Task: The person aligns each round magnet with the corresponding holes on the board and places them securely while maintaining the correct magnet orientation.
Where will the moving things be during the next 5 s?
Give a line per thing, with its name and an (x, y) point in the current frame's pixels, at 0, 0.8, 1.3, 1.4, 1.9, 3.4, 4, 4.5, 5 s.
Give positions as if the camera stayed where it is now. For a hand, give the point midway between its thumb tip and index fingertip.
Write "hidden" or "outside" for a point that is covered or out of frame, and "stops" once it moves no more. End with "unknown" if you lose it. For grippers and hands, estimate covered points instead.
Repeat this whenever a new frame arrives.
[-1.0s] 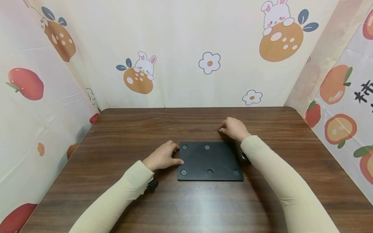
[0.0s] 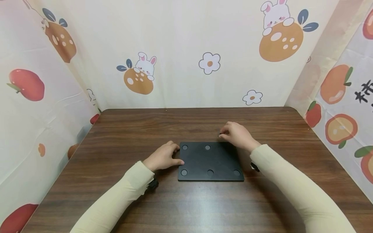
small round dark gray magnet: (220, 135) (216, 147) (213, 157) (213, 159) (211, 167) (210, 172) stops
right hand: (221, 137) (217, 150) (214, 160) (214, 162) (212, 170) (210, 175) (210, 173) (215, 155) (221, 136)

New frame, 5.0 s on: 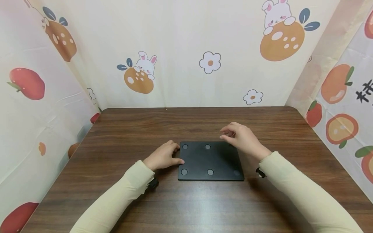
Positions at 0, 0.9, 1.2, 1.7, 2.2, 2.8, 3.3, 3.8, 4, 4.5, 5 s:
right hand: (221, 136) (230, 125) (230, 125) (229, 128) (229, 131) (228, 132) (229, 132) (230, 132) (230, 131) (232, 132) (231, 135)

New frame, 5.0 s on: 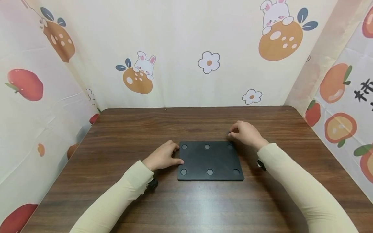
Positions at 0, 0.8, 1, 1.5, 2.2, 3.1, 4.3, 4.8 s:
small round dark gray magnet: (229, 135) (229, 139) (229, 141) (229, 144) stops
right hand: (231, 134) (230, 140) (231, 142) (231, 145) (232, 148) (231, 148) (236, 135) (238, 133)

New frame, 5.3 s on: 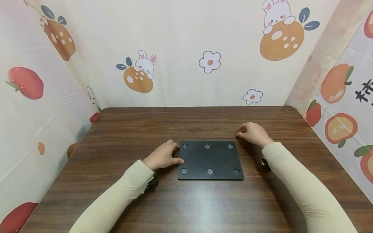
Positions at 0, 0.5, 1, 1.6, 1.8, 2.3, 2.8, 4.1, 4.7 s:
small round dark gray magnet: (238, 135) (237, 135) (238, 135) (238, 136) (238, 136) (237, 137) (236, 140) (235, 158) (235, 167)
right hand: (238, 133) (238, 134) (239, 136) (240, 136) (240, 136) (240, 138) (237, 142) (236, 160) (237, 170)

